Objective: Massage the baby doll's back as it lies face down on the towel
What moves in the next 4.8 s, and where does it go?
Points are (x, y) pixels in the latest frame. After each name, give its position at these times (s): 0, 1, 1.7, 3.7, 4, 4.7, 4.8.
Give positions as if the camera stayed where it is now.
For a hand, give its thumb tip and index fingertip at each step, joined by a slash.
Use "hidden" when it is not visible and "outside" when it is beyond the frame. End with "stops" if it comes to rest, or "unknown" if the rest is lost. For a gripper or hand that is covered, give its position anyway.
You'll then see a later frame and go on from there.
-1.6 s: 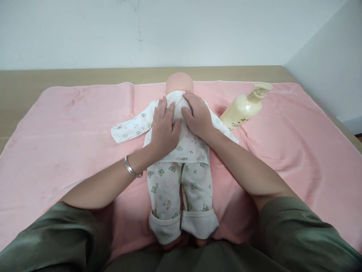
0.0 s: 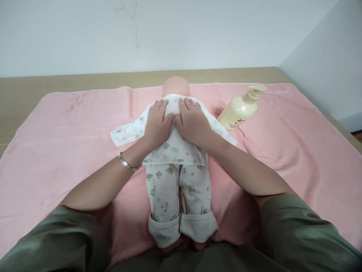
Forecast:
left hand: (171, 114)/(168, 101) (169, 111)/(173, 104) (169, 110)/(172, 102) (170, 115)/(173, 103) (167, 111)/(171, 106) stops
right hand: (177, 114)/(179, 99) (173, 119)/(173, 104) (171, 121)/(171, 103) (176, 118)/(168, 103) (171, 126)/(169, 107) (172, 122)/(169, 106) (174, 117)/(169, 104)

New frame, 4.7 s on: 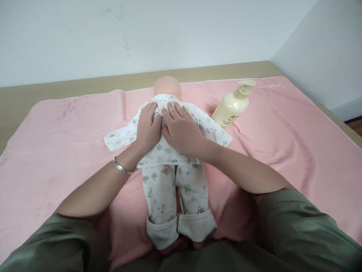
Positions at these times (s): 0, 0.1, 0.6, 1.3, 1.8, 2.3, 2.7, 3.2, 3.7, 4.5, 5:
left hand: (160, 113)/(164, 107) (161, 115)/(165, 108) (163, 110)/(167, 107) (163, 113)/(169, 106) (163, 112)/(168, 106) (163, 113)/(167, 106) (161, 115)/(166, 106) (162, 114)/(167, 106) (167, 122)/(168, 106) (166, 123)/(170, 107) (166, 120)/(168, 106)
right hand: (165, 122)/(162, 107) (168, 118)/(162, 105) (168, 124)/(160, 109) (169, 117)/(161, 105) (168, 120)/(162, 105) (170, 114)/(161, 104) (169, 115)/(161, 105) (169, 115)/(161, 105) (170, 110)/(168, 97) (172, 112)/(173, 101) (173, 111)/(171, 104)

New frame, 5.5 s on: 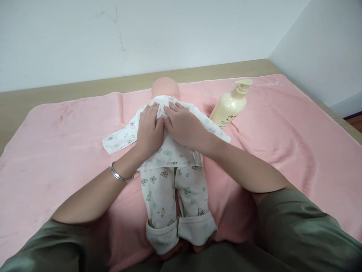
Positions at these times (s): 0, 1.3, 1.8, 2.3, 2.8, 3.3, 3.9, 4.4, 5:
right hand: (168, 117)/(164, 108) (165, 119)/(162, 105) (169, 111)/(158, 97) (167, 116)/(158, 107) (170, 115)/(162, 106) (169, 116)/(157, 104) stops

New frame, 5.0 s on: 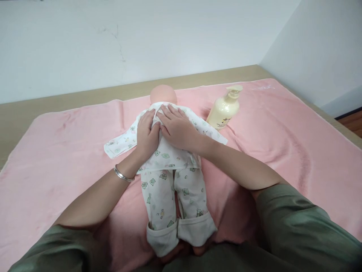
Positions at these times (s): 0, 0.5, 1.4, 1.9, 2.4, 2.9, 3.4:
right hand: (163, 124)/(157, 112) (169, 120)/(156, 104) (234, 34)/(218, 42) (199, 74)/(200, 81) (194, 87)/(203, 92) (193, 88)/(205, 90) (197, 86)/(204, 81)

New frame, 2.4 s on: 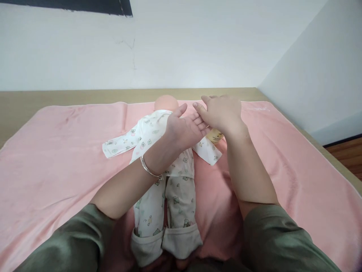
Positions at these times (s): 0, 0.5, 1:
left hand: (189, 103)/(207, 105) (181, 107)/(192, 113) (150, 93)/(172, 86)
right hand: (195, 101)/(203, 106) (195, 102)/(205, 104) (198, 100)/(205, 97)

